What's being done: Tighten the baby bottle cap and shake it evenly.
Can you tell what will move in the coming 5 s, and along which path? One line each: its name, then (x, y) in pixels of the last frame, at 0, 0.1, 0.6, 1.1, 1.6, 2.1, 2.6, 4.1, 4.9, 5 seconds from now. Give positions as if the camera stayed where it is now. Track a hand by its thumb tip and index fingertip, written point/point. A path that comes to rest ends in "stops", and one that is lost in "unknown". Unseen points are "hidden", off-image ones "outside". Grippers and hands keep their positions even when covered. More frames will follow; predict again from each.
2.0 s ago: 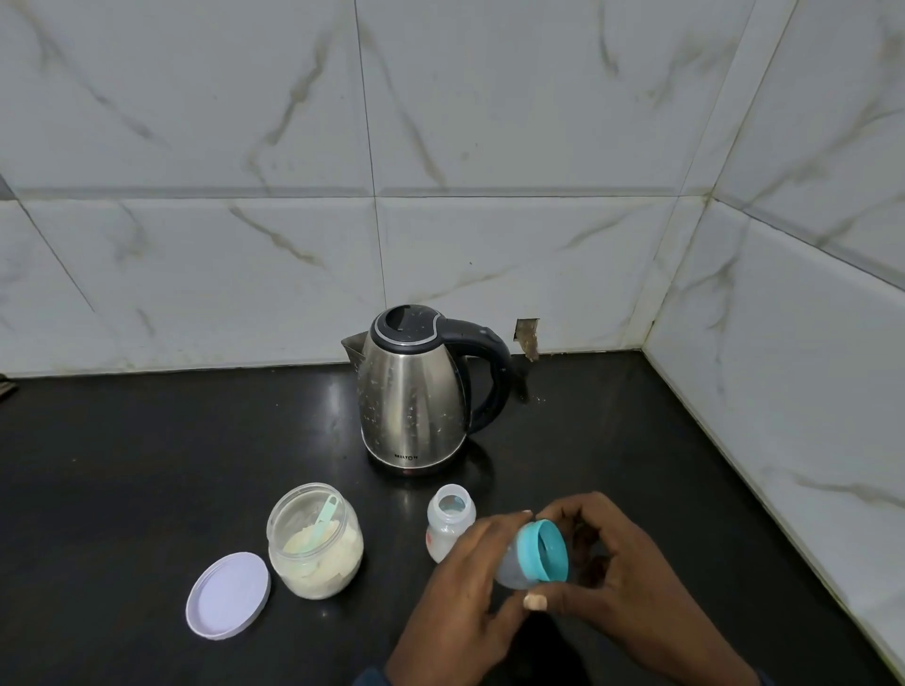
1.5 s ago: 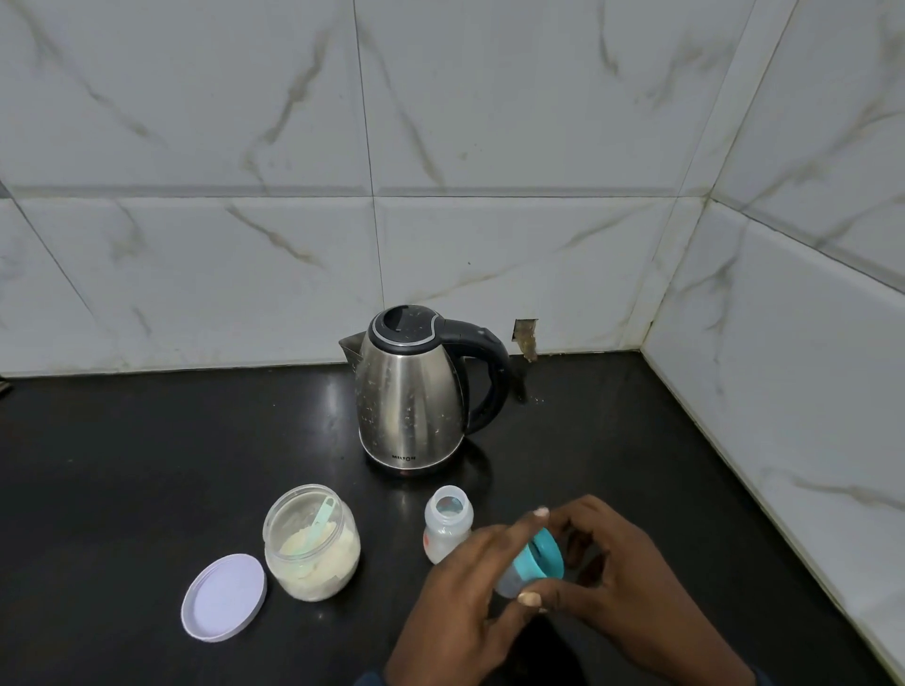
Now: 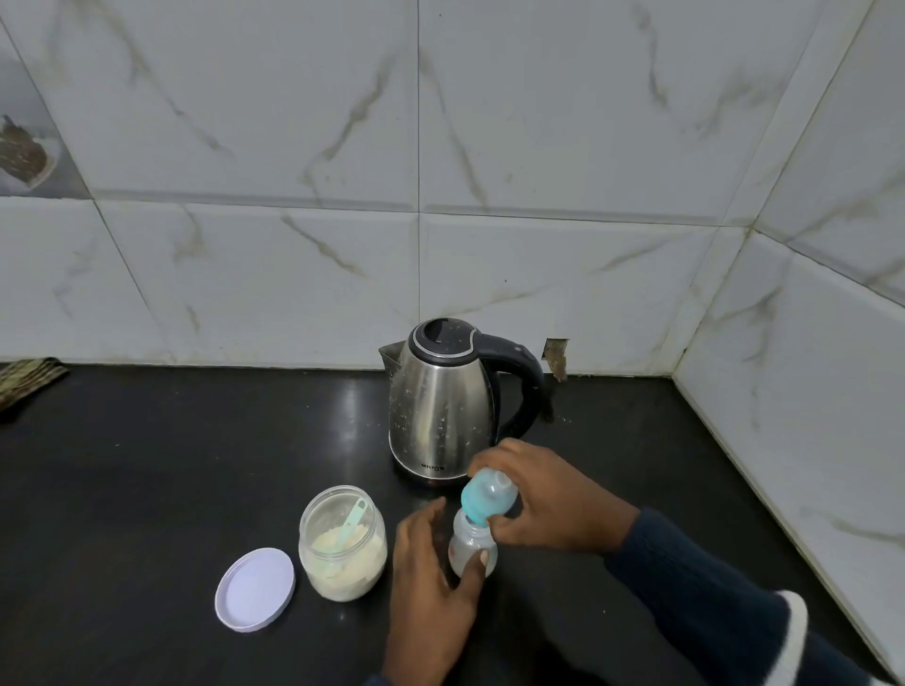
teal baby bottle cap with clear cover: (488, 496) (484, 499) (478, 510) stops
left hand: (491, 560)/(453, 503) (500, 552)/(465, 494) (494, 550)/(476, 502) (498, 546)/(476, 500) (490, 552)/(473, 501) (486, 553)/(477, 500) (492, 556)/(477, 502) stops
right hand: (487, 523)/(469, 471) (483, 528)/(463, 478) (475, 541)/(458, 493) (473, 541)/(466, 489) (465, 539)/(467, 483) (463, 545)/(487, 485) (473, 551)/(499, 486) (467, 549)/(494, 477) (463, 542)/(486, 482) (458, 544)/(486, 491)

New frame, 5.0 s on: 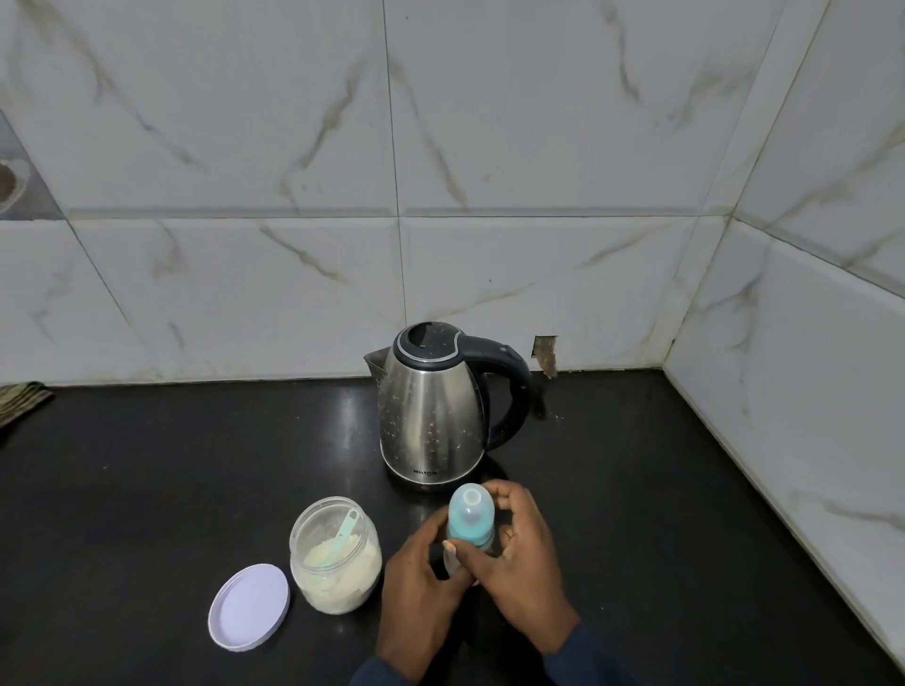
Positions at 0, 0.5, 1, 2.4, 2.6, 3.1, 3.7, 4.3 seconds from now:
teal baby bottle cap with clear cover: (471, 513) (470, 515) (469, 517) (472, 514) (472, 514) (471, 517) (491, 500) (486, 489)
clear plastic baby bottle: (457, 557) (458, 559) (460, 559) (456, 560) (453, 561) (468, 560) (471, 579) (470, 569)
left hand: (478, 564)/(466, 511) (479, 566)/(465, 510) (480, 570)/(463, 505) (483, 570)/(469, 521) (482, 566)/(468, 507) (471, 574)/(462, 508) (458, 594)/(452, 531) (449, 594)/(458, 541)
right hand: (450, 549)/(476, 494) (455, 551)/(473, 493) (454, 566)/(487, 485) (443, 531)/(464, 491) (438, 538)/(462, 481) (448, 567)/(485, 473) (461, 560)/(468, 531) (460, 550)/(459, 528)

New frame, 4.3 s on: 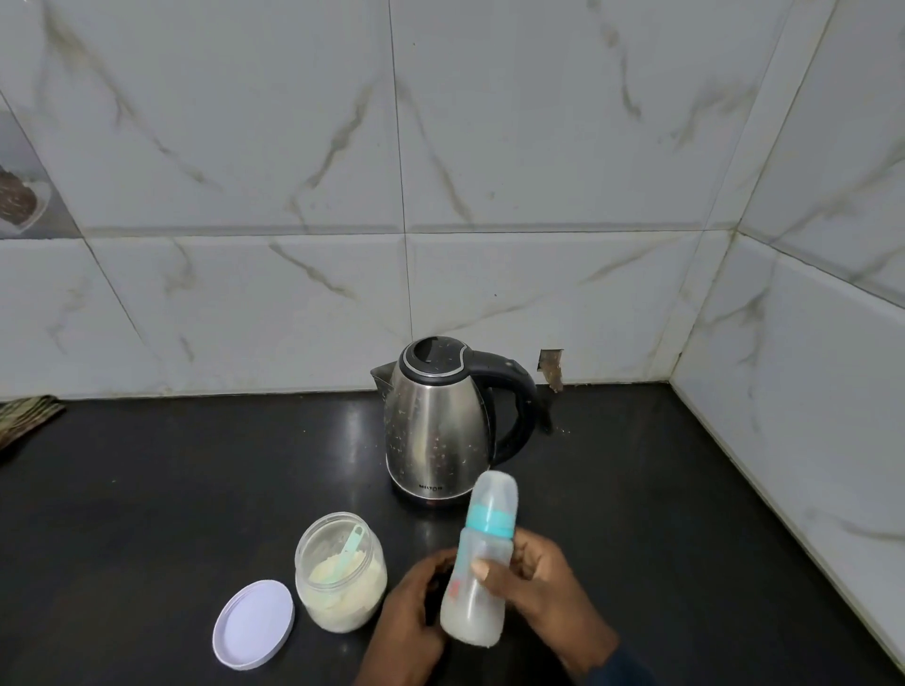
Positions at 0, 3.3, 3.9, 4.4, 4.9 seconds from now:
teal baby bottle cap with clear cover: (492, 505) (507, 481) (475, 519) (483, 508) (505, 486)
clear plastic baby bottle: (477, 587) (475, 557) (472, 610) (470, 591) (479, 557)
right hand: (467, 568)/(465, 545) (476, 556)/(467, 536) (464, 573)/(457, 559) (465, 560)/(457, 553) (476, 539)/(467, 539)

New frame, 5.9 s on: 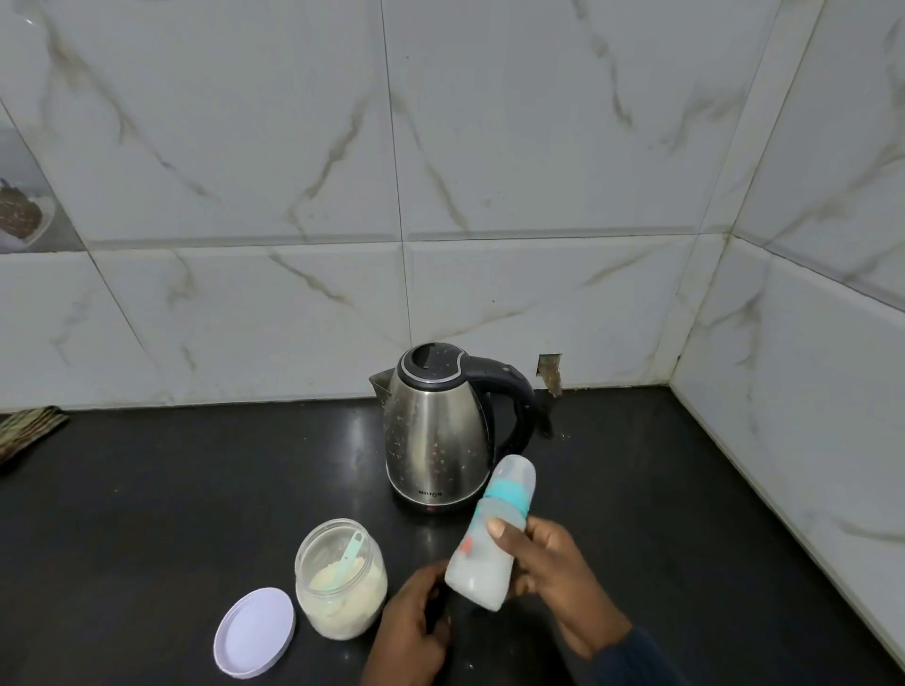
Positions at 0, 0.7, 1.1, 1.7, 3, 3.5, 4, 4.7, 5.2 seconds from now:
teal baby bottle cap with clear cover: (511, 485) (492, 499) (484, 504) (500, 520) (488, 533) (490, 531) (486, 530) (486, 527) (489, 496)
clear plastic baby bottle: (485, 554) (469, 578) (479, 576) (474, 550) (482, 561) (488, 571) (475, 559) (483, 569) (474, 577)
right hand: (481, 552)/(472, 552) (463, 567)/(471, 528) (461, 567)/(476, 525) (457, 562)/(488, 507) (459, 573)/(488, 513) (458, 587)/(486, 519) (455, 576)/(488, 504) (457, 577)/(482, 516) (462, 552)/(463, 554)

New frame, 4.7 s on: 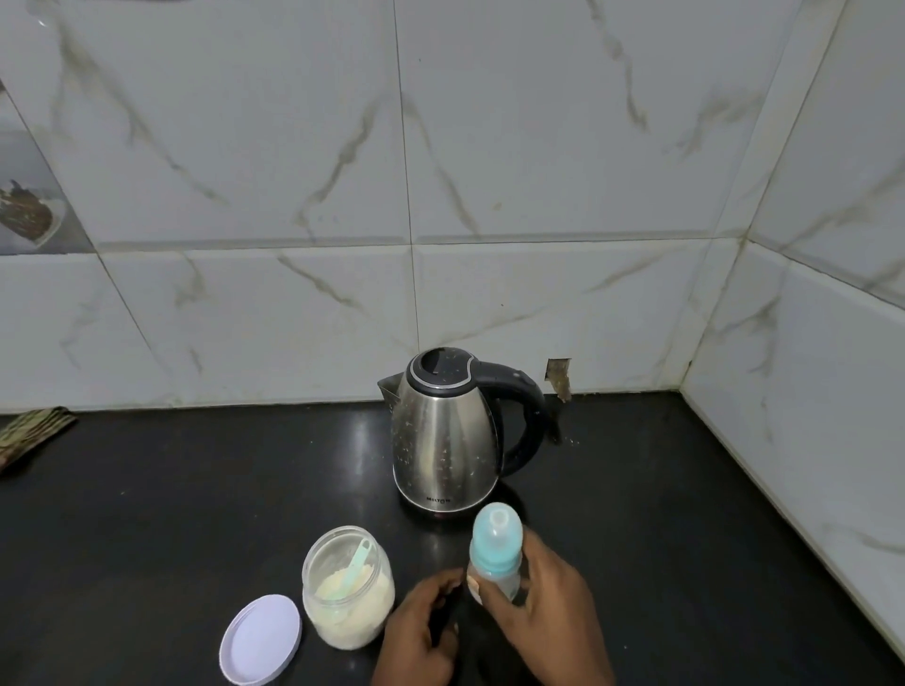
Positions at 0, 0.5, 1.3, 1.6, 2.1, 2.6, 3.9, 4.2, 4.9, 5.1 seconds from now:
teal baby bottle cap with clear cover: (496, 537) (500, 506) (535, 493) (521, 501) (527, 493) (503, 500) (482, 520) (524, 487) (480, 524) (475, 541)
clear plastic baby bottle: (493, 581) (485, 589) (490, 555) (487, 573) (489, 554) (475, 580) (463, 611) (484, 556) (463, 585) (473, 576)
left hand: (448, 636)/(469, 565) (459, 631)/(479, 581) stops
right hand: (468, 589)/(492, 526) (473, 564)/(473, 565) (480, 555)/(482, 542) (479, 559)/(478, 553) (481, 544)/(478, 545) (470, 556)/(471, 541) (455, 586)/(455, 573) (475, 560)/(479, 546) (445, 597)/(467, 527) (444, 591)/(475, 513)

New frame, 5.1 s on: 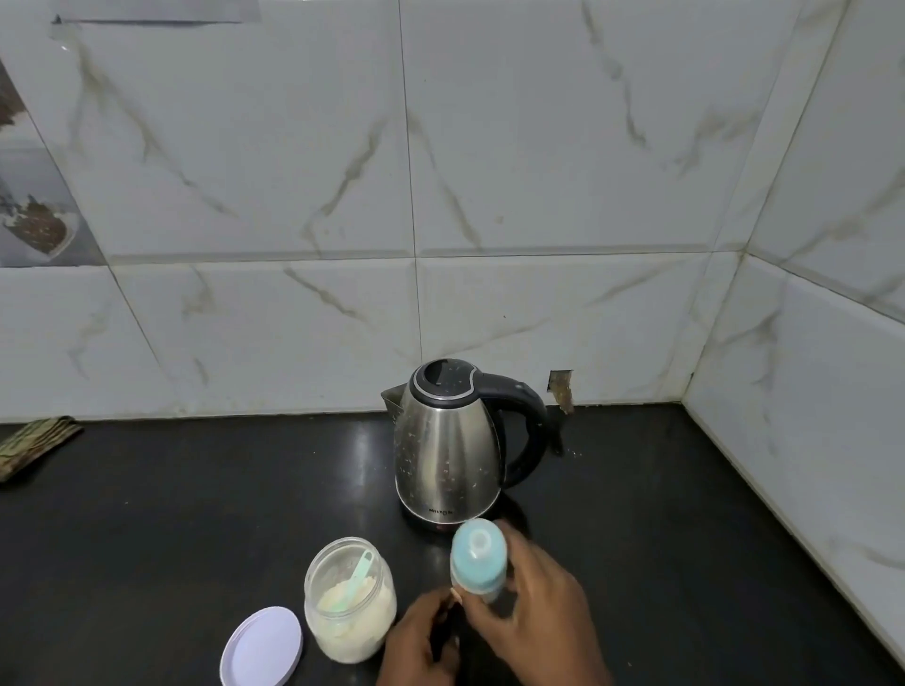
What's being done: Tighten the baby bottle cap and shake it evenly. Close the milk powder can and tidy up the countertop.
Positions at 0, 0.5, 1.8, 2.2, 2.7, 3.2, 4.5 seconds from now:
teal baby bottle cap with clear cover: (478, 553) (492, 538) (483, 519) stops
clear plastic baby bottle: (475, 588) (488, 586) (480, 568) stops
round lavender jar lid: (262, 649) (262, 649) (262, 649) (262, 649) (275, 653) (278, 682) (346, 578)
left hand: (446, 646)/(466, 581) (450, 645)/(475, 582) (437, 664)/(466, 627) (230, 570)/(246, 518) (297, 662)/(305, 572) outside/(307, 615) (380, 625)/(329, 547)
right hand: (447, 603)/(477, 525) (460, 594)/(488, 528) (486, 611)/(517, 546) (404, 668)/(418, 606) (352, 667)/(398, 547) (339, 664)/(384, 542) (353, 647)/(387, 548)

